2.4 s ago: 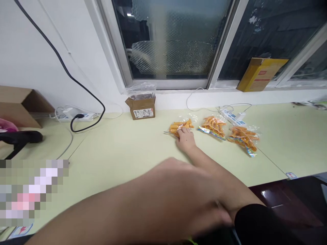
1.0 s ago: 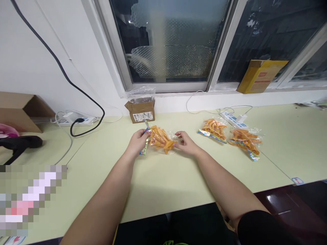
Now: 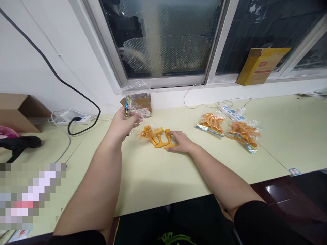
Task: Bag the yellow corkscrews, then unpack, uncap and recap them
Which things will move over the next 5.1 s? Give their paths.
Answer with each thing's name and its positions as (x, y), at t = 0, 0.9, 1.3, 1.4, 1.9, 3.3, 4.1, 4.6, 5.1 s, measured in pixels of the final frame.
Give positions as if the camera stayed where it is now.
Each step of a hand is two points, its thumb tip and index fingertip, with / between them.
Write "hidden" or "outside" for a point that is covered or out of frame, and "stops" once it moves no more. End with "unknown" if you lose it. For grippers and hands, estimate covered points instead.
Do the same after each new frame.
clear plastic bag with colorful header: (143, 122) (141, 114) (135, 116) (132, 117) hidden (155, 129) (155, 133) (157, 137) (159, 141)
bunch of yellow corkscrews: (158, 137) (161, 137) (161, 139) (160, 139) (163, 139) (165, 139) stops
left hand: (141, 116)/(135, 112) (141, 112)/(134, 106) (123, 115)/(121, 116) (117, 116)/(117, 118) unknown
right hand: (167, 151)/(167, 134) (167, 146)/(170, 136) (168, 145)/(168, 134) (169, 145)/(167, 137) (175, 141)/(175, 137) (167, 145)/(160, 136) (171, 142)/(171, 139) (175, 138)/(174, 134) (179, 140)/(177, 134)

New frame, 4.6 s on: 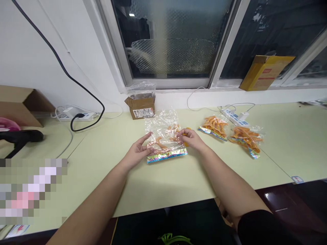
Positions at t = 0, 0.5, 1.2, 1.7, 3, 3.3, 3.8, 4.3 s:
clear plastic bag with colorful header: (164, 137) (165, 141) (165, 151) (159, 137) (174, 115) stops
clear plastic bag with colorful header: (215, 127) (215, 127) (215, 127) (215, 127) (215, 127) (215, 127) (211, 124) (195, 124)
bunch of yellow corkscrews: (215, 125) (215, 125) (215, 125) (215, 125) (215, 125) (215, 125) (211, 122) (192, 123)
left hand: (154, 149)/(151, 133) (156, 151)/(150, 133) (150, 143)/(152, 135) (148, 140)/(138, 128) (168, 131)/(167, 126) (171, 142)/(173, 136) (167, 149)/(171, 145) (168, 144)/(165, 134)
right hand: (179, 139)/(178, 135) (183, 141)/(181, 135) (185, 149)/(176, 143) (183, 141)/(181, 137) (177, 119)/(176, 120) (189, 121)/(190, 116) (211, 128)/(211, 124) (210, 123)/(209, 118)

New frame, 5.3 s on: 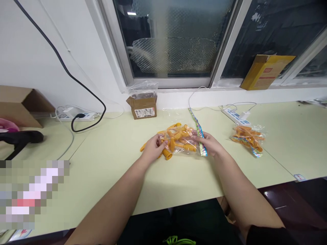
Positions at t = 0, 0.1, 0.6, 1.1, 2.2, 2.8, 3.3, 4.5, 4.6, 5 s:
clear plastic bag with colorful header: (185, 141) (184, 140) (187, 135) (195, 128) (230, 123) (192, 134) (182, 142) (177, 153) (175, 152) (172, 143)
left hand: (167, 142)/(165, 138) (167, 142)/(165, 140) (169, 145)/(165, 145) (169, 149)/(166, 141) (173, 155)/(178, 155) (159, 136)/(158, 130) (159, 137)/(157, 135) (160, 137)/(157, 140) (157, 135)/(155, 137) (149, 130)/(147, 132)
right hand: (193, 136)/(191, 134) (194, 135)/(194, 134) (193, 124)/(194, 125) (199, 116)/(201, 116) (246, 115)/(248, 116) (206, 129)/(206, 125) (202, 137)/(201, 136) (196, 136)/(195, 143) (195, 143)/(194, 148) (193, 151)/(193, 153)

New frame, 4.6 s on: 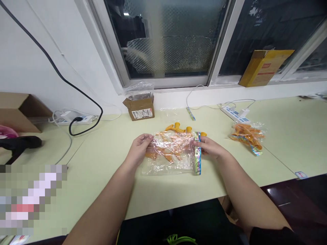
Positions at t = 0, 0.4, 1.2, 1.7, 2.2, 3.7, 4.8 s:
clear plastic bag with colorful header: (172, 153) (168, 145) (175, 129) (174, 147) (168, 147) (173, 115) (174, 116)
clear plastic bag with colorful header: (248, 136) (248, 136) (248, 136) (248, 136) (248, 136) (248, 136) (237, 146)
bunch of yellow corkscrews: (248, 135) (248, 135) (248, 135) (248, 135) (248, 135) (248, 135) (235, 143)
left hand: (154, 136)/(152, 138) (146, 132)/(145, 133) (156, 141)/(155, 137) (150, 142)/(152, 144) (147, 140)/(149, 141) (152, 143)/(154, 139) (161, 150)/(163, 145)
right hand: (192, 143)/(193, 148) (191, 151)/(191, 153) (194, 139)/(193, 137) (199, 133)/(194, 130) (195, 151)/(191, 138) (187, 116)/(187, 116) (237, 145)/(240, 140)

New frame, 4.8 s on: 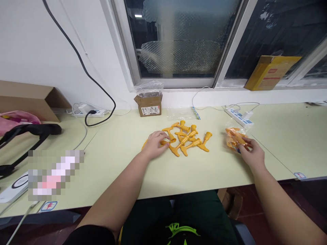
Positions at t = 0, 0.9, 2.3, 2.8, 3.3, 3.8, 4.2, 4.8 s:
clear plastic bag with colorful header: (238, 139) (188, 131) (182, 124) (184, 118) (190, 113) (213, 102) (202, 107) (185, 137)
bunch of yellow corkscrews: (237, 139) (187, 131) (182, 129) (183, 127) (185, 129) (185, 129) (185, 129) hidden
left hand: (168, 143)/(169, 140) (171, 138)/(165, 126) (170, 142)/(163, 131) (170, 144)/(171, 137) (171, 146)/(173, 140) (170, 147)/(174, 142) (173, 143)/(173, 133) (167, 135)/(167, 135)
right hand: (239, 144)/(242, 140) (197, 127)/(190, 130) (192, 110)/(190, 110) (195, 104)/(196, 105) (203, 98)/(203, 100) (231, 90)/(230, 89) (225, 101)/(226, 100) (201, 126)/(199, 128)

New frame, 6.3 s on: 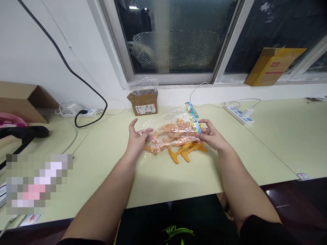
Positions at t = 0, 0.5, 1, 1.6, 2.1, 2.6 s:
clear plastic bag with colorful header: (171, 131) (177, 121) (175, 123) (177, 129) (176, 141) (174, 127)
left hand: (151, 128)/(137, 120) (158, 133)/(156, 132) (155, 131)/(151, 130) (151, 134)/(149, 134) (156, 133)/(148, 128) (155, 131)/(156, 131)
right hand: (197, 135)/(199, 124) (193, 132)/(192, 132) (194, 133)/(191, 130) (203, 127)/(203, 127) (197, 126)/(201, 122) (197, 127)/(196, 125)

